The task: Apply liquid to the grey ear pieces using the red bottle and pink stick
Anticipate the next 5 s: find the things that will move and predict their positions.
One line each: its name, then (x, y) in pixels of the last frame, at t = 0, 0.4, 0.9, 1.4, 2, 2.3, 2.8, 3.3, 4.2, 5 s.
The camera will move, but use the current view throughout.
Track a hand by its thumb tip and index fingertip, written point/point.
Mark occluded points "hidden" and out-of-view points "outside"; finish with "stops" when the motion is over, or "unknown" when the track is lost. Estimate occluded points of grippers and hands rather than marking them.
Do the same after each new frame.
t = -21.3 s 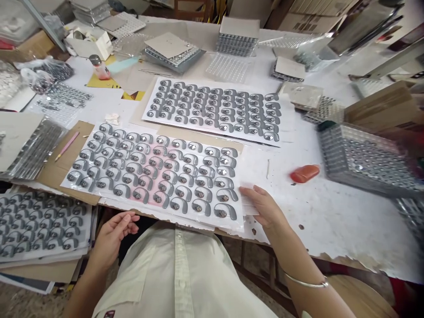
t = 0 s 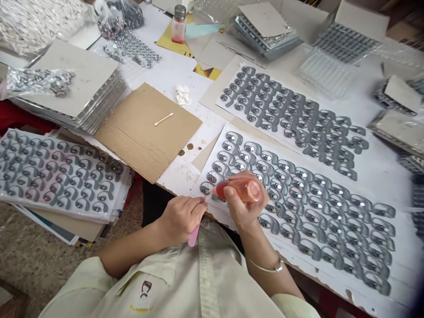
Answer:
red squeeze bottle: (237, 190) (231, 188) (231, 188) (231, 187) (234, 188) (236, 190) (239, 200) (254, 206) (248, 211) (243, 211)
pink stick: (195, 230) (196, 230) (196, 231) (196, 230) (195, 230) (195, 229) (194, 228) (195, 225) (193, 220) (193, 219)
right hand: (222, 186)/(230, 182) (218, 183)/(223, 182) (216, 183)/(219, 184) (218, 181)/(221, 186) (221, 181)/(225, 183) (223, 183)/(228, 184) (224, 195)/(233, 191) (241, 206)/(258, 194) (235, 206)/(244, 200) (228, 205)/(243, 201)

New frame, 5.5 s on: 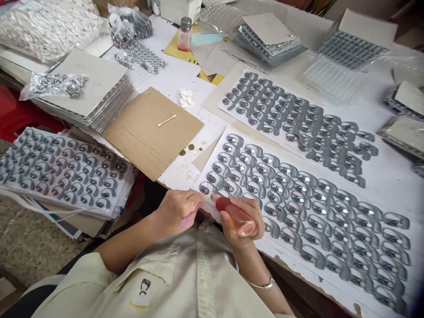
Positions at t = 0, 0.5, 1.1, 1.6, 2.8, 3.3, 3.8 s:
pink stick: (190, 216) (190, 214) (189, 213) (189, 210) (187, 205) (186, 199) (183, 191)
left hand: (198, 202)/(203, 204) (198, 201)/(203, 203) (197, 201)/(203, 203) (199, 199)/(204, 202) (199, 198)/(202, 201) (199, 196)/(201, 197) (197, 193)/(198, 194)

